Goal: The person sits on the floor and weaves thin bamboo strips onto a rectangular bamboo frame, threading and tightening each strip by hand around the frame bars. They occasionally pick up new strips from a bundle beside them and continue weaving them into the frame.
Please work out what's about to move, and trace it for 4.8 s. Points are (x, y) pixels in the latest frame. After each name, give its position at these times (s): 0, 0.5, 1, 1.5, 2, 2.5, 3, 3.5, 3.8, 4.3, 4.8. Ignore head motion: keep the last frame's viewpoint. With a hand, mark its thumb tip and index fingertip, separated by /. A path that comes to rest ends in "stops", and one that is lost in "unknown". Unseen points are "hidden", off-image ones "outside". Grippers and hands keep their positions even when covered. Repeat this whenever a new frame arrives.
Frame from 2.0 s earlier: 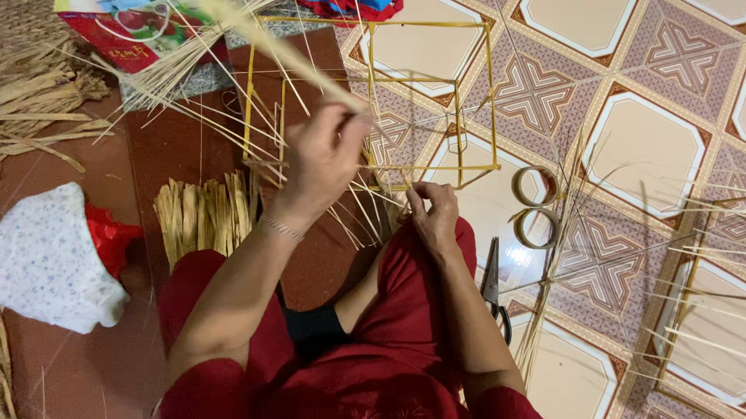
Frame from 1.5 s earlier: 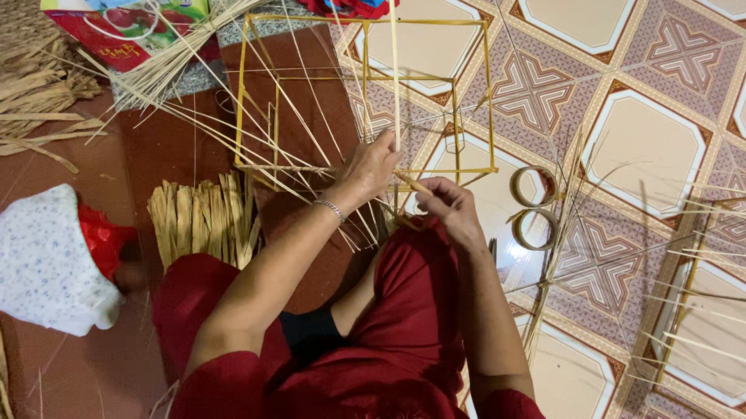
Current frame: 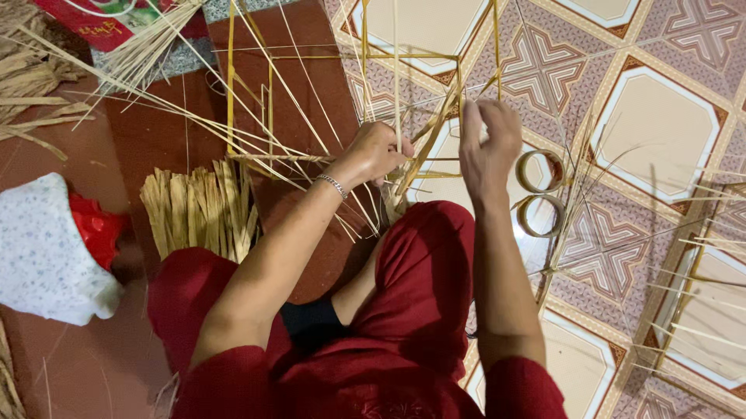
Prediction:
flat tan dried fibre strip: (438, 121) (405, 182) (410, 180) (398, 192) (417, 180) (475, 158) (482, 107) (431, 170) (472, 164) (506, 121) (450, 164)
thin pale bamboo strip: (396, 81) (389, 93) (420, 93) (363, 91) (340, 88) (378, 87) (412, 108) (422, 88) (412, 97) (417, 97) (406, 109)
right hand: (469, 110)/(469, 114) (407, 180)/(406, 172) (407, 177)/(414, 174) (400, 183)/(399, 179) (421, 190)/(420, 193) (462, 154)/(472, 157) (448, 116)/(457, 106) (421, 190)/(430, 170) (415, 205)/(426, 208) (464, 115)/(481, 117) (446, 156)/(453, 156)

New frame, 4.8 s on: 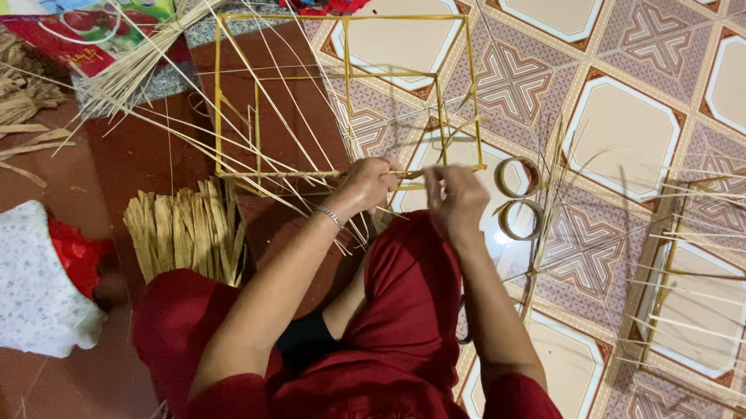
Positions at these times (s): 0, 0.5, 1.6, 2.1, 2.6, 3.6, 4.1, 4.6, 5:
rectangular yellow bamboo frame: (347, 98) (345, 99) (353, 114) stops
flat tan dried fibre strip: (431, 172) (403, 203) (414, 194) (414, 194) (414, 194) (414, 194) (414, 194) (414, 194) (409, 186)
tied bundle of thin bamboo strips: (534, 272) (534, 272) (556, 265) (481, 255) (500, 262) (569, 282) (556, 288) stops
thin pale bamboo strip: (388, 122) hidden (369, 95) stops
thin pale bamboo strip: hidden hidden hidden hidden (449, 228) (257, 182) (391, 221) (433, 222) (332, 177)
left hand: (395, 179)/(400, 177) (392, 174)/(389, 184) (394, 206)/(396, 194) (473, 258)/(469, 252) (456, 248)/(454, 249) (272, 179)/(274, 174) (395, 227)/(400, 231) (413, 236)/(415, 235) (313, 142)/(323, 145)
right hand: (428, 166)/(435, 166) (399, 200)/(406, 194) (532, 277)/(532, 280) (476, 297)/(478, 301) (482, 294)/(479, 296) (525, 278)/(540, 271) (491, 222)/(475, 215) (480, 199)/(468, 192) (410, 202)/(415, 193)

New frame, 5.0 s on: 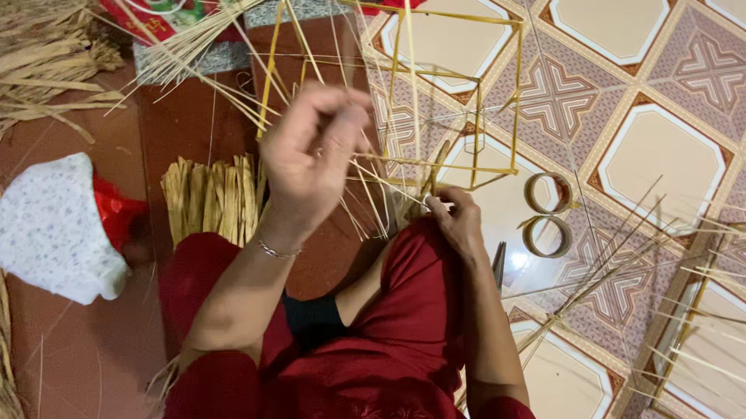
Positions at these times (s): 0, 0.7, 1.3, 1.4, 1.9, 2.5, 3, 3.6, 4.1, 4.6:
flat tan dried fibre strip: (434, 180) (450, 183) (482, 166) (496, 165) (478, 111) (439, 130) (436, 181) (451, 177) (515, 131) (499, 129)
thin pale bamboo strip: (361, 157) (439, 83) (434, 91) (422, 97) (436, 104) (425, 78) (432, 108) (419, 106) (433, 104) (449, 117)
left hand: (354, 107)/(363, 113) (439, 126)/(438, 128) (437, 145)/(436, 144) (432, 146)/(433, 143) (432, 158)/(437, 152) (432, 165)/(438, 160) (430, 165)/(432, 165) (421, 174)/(439, 148) (431, 170)/(442, 149) (431, 171)/(436, 169)
right hand: (432, 198)/(438, 189) (454, 198)/(454, 202) (518, 182)/(495, 189) (540, 178)/(510, 185) (540, 88)/(490, 84) (431, 184)/(431, 179) (433, 187)/(437, 185) (447, 192)/(447, 194) (477, 136)/(499, 137) (463, 155)/(472, 155)

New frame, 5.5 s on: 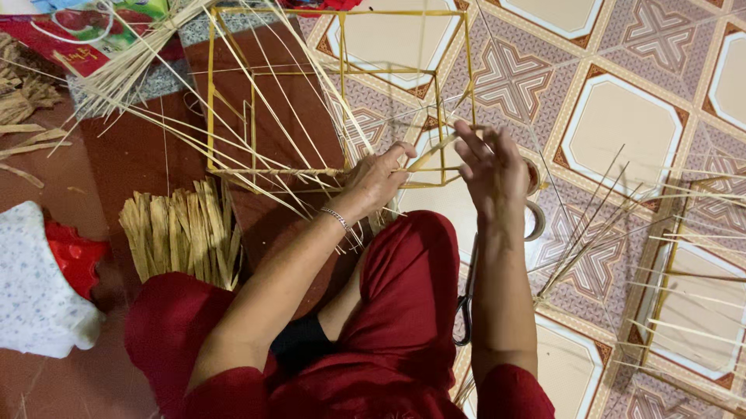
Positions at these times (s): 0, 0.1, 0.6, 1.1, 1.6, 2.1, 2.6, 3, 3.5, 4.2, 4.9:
rectangular yellow bamboo frame: (342, 93) (342, 92) (338, 93) (344, 110) (352, 125) (351, 114) (351, 114) (351, 114) (351, 114) (351, 114) (349, 96)
flat tan dried fibre strip: (449, 140) (464, 171) (421, 173) (446, 220) (467, 235) (467, 235) (467, 235) (467, 235) (467, 235) (433, 204) (466, 173)
tied bundle of thin bamboo strips: (552, 282) (552, 282) (552, 282) (552, 282) (552, 296) (541, 262) (505, 253) (550, 259) (566, 286) stops
thin pale bamboo strip: hidden hidden hidden hidden hidden hidden (449, 213) (281, 153) (294, 154) (385, 134) (404, 88)
left hand: (406, 174)/(409, 160) (403, 176)/(411, 166) (404, 179)/(410, 178) (396, 179)/(396, 169) (405, 184)/(407, 181) (464, 237)/(466, 230) (459, 221)/(460, 228) (301, 153)/(308, 150) (290, 146)/(305, 137) (401, 137)/(404, 131) (417, 142)/(414, 145)
right hand: (508, 130)/(484, 137) (498, 120)/(467, 125) (438, 179)/(436, 176) (432, 236)/(437, 230) (539, 295)/(552, 309) (523, 278)/(523, 282) (494, 289)/(494, 291) (529, 279)/(545, 276) (436, 262)/(438, 250) (433, 215)/(437, 212) (480, 172)/(457, 167)

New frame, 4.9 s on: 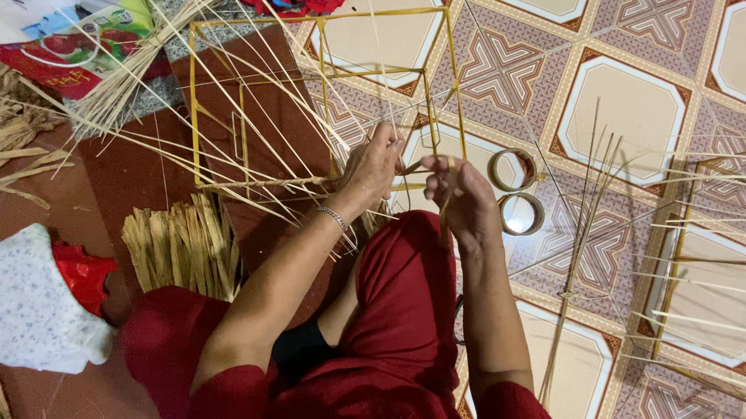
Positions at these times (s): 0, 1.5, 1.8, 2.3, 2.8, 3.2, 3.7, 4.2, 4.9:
flat tan dried fibre strip: (441, 172) (401, 150) (421, 183) (434, 171) (410, 203) (429, 161) (458, 135) (419, 204) (470, 150)
thin pale bamboo strip: (384, 87) (396, 110) (391, 94) (370, 90) (403, 118) (388, 90) (389, 119) (407, 117) (388, 124)
left hand: (401, 142)/(398, 144) (408, 163)/(407, 167) (406, 170)/(407, 172) (406, 172)/(407, 162) (410, 171)/(421, 155) (415, 177)/(414, 158) (406, 179)/(417, 176) (415, 183)/(414, 164) (412, 183)/(418, 179)
right hand: (466, 168)/(443, 165) (428, 178)/(424, 187) (410, 193)/(411, 189) (397, 200)/(404, 192) (431, 212)/(428, 215) (460, 152)/(478, 160) (440, 155)/(449, 153) (429, 209)/(435, 205) (452, 161)/(460, 162)

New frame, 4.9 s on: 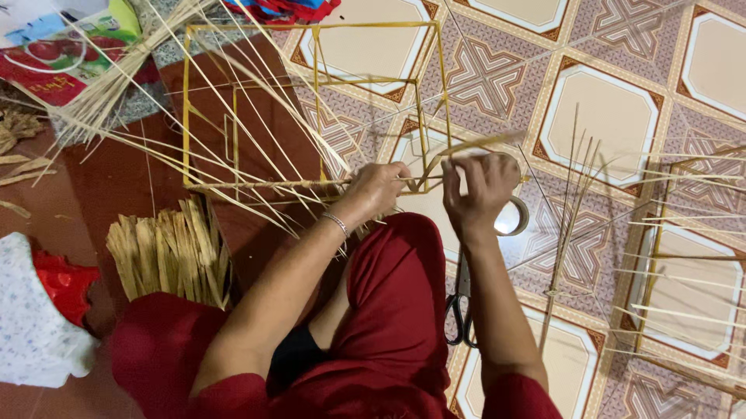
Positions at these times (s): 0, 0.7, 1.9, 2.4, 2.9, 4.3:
rectangular yellow bamboo frame: (316, 107) (308, 119) (309, 121) (309, 121) (309, 121) (312, 99)
flat tan dried fibre strip: (460, 148) (416, 217) (414, 222) (414, 222) (414, 222) (416, 190)
tied bundle of thin bamboo strips: (555, 277) (555, 277) (470, 257) (481, 254) (550, 260) (551, 291)
thin pale bamboo strip: hidden hidden hidden (427, 221) (254, 165) (400, 97)
left hand: (403, 184)/(409, 180) (391, 184)/(390, 187) (460, 265)/(456, 252) (436, 235)/(437, 238) (284, 176)/(282, 171) (406, 153)/(398, 164)
right hand: (442, 162)/(450, 164) (408, 219)/(411, 216) (474, 285)/(473, 285) (476, 281)/(474, 281) (516, 277)/(539, 268) (431, 198)/(424, 203)

